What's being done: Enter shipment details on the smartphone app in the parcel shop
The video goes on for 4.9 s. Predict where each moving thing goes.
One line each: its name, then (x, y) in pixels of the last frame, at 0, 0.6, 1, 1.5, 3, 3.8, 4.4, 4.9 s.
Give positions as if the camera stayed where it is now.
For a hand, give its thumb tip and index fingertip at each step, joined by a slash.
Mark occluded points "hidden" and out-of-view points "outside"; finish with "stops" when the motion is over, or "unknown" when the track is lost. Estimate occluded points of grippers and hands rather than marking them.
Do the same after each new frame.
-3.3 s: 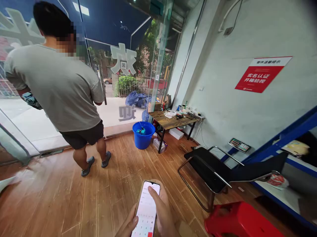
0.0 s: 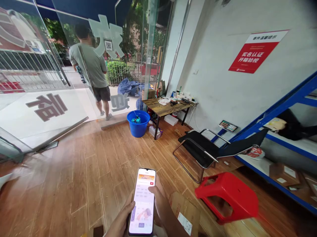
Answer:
right hand: (148, 190)/(147, 175) (141, 213)/(142, 187) (144, 214)/(142, 187) (151, 182)/(144, 184) (147, 185)/(143, 184) (149, 181)/(144, 180) (146, 180)/(142, 180) (144, 180)/(142, 182)

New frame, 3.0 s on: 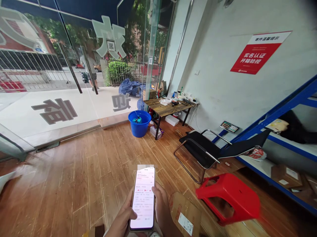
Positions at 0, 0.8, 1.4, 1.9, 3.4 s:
left hand: (135, 215)/(139, 183) (136, 218)/(140, 183) (137, 218)/(138, 185) (137, 218)/(138, 185) (137, 222)/(140, 186)
right hand: (151, 183)/(147, 183) (153, 180)/(147, 179) (150, 178)/(145, 179) (148, 179)/(146, 181) (152, 179)/(150, 173)

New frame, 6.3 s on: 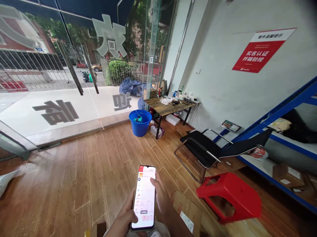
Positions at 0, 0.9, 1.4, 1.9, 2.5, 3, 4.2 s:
right hand: (150, 177)/(147, 172) (144, 206)/(142, 185) (150, 183)/(144, 179) (154, 184)/(148, 182) (152, 188)/(145, 185) (151, 183)/(147, 183) (149, 194)/(143, 188)

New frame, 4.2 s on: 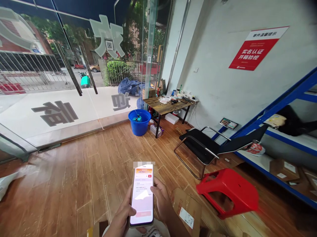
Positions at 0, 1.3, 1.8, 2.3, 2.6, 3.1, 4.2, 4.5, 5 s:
black smartphone: (143, 195) (142, 191) (143, 191) (143, 191) (143, 191) (142, 191) (142, 189) stops
right hand: (149, 186)/(143, 181) (150, 173)/(143, 177) (149, 173)/(144, 179) (149, 174)/(145, 180) (147, 174)/(144, 181) (148, 174)/(143, 178) (146, 182)/(143, 170) (146, 174)/(142, 173) (145, 177)/(141, 176)

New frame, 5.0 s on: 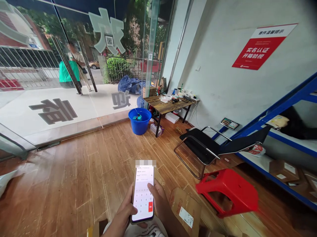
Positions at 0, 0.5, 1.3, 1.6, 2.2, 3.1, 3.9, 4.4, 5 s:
left hand: (135, 212)/(135, 180) (134, 213)/(135, 179) (136, 204)/(135, 182) (135, 205)/(135, 181) (134, 200)/(135, 180) (134, 219)/(133, 183) (134, 203)/(135, 182) (132, 218)/(135, 182) (132, 218)/(137, 184)
right hand: (148, 182)/(143, 180) (147, 197)/(141, 181) (145, 207)/(140, 185) (140, 210)/(140, 186) (142, 207)/(139, 184) (148, 206)/(140, 185) (145, 224)/(140, 190) unknown

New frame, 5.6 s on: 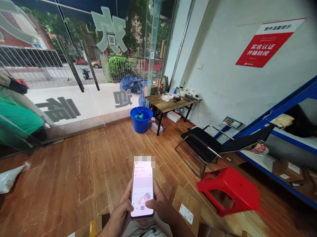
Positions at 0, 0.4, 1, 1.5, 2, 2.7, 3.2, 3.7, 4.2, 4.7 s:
right hand: (145, 206)/(141, 181) (147, 202)/(142, 180) (144, 196)/(142, 182) (144, 195)/(142, 181) (146, 178)/(145, 172) (150, 203)/(142, 180) (146, 192)/(142, 179) (146, 175)/(146, 169) (146, 187)/(143, 175) (146, 174)/(146, 172)

